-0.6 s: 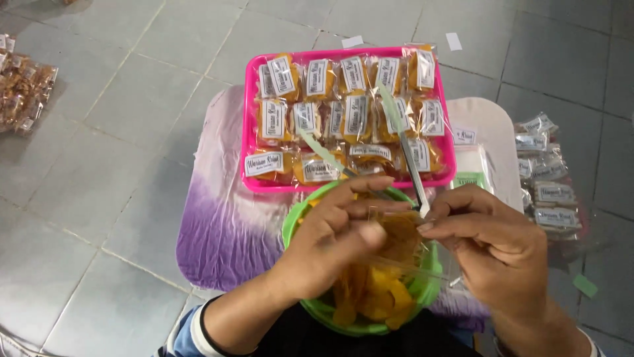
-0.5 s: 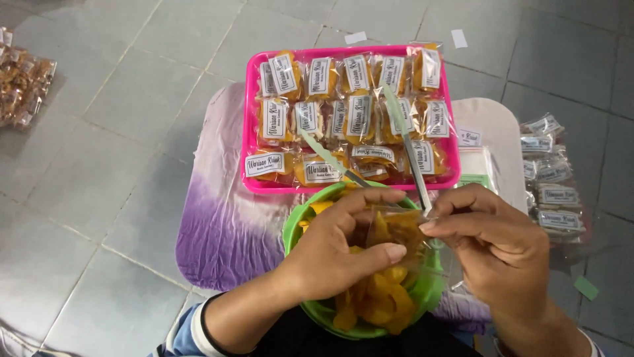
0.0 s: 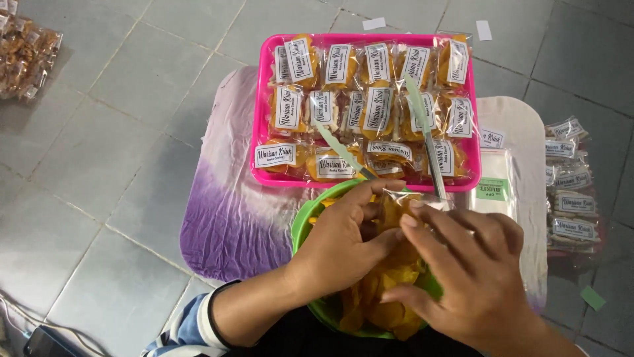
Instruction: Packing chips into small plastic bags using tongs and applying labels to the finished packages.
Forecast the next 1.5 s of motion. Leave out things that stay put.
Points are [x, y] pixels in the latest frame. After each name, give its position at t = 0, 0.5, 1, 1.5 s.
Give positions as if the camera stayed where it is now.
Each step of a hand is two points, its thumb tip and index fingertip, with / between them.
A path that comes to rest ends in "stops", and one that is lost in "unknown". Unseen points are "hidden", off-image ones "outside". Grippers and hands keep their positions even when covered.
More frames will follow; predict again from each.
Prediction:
small clear labeled bag of chips: [400, 220] [449, 200] [383, 164] [337, 62]
left hand: [397, 242]/[403, 184] [384, 232]/[384, 164] [363, 175]/[357, 151] [290, 91]/[270, 54]
right hand: [378, 293]/[408, 219] [439, 213]/[451, 178] [408, 176]/[397, 139] [356, 66]/[350, 42]

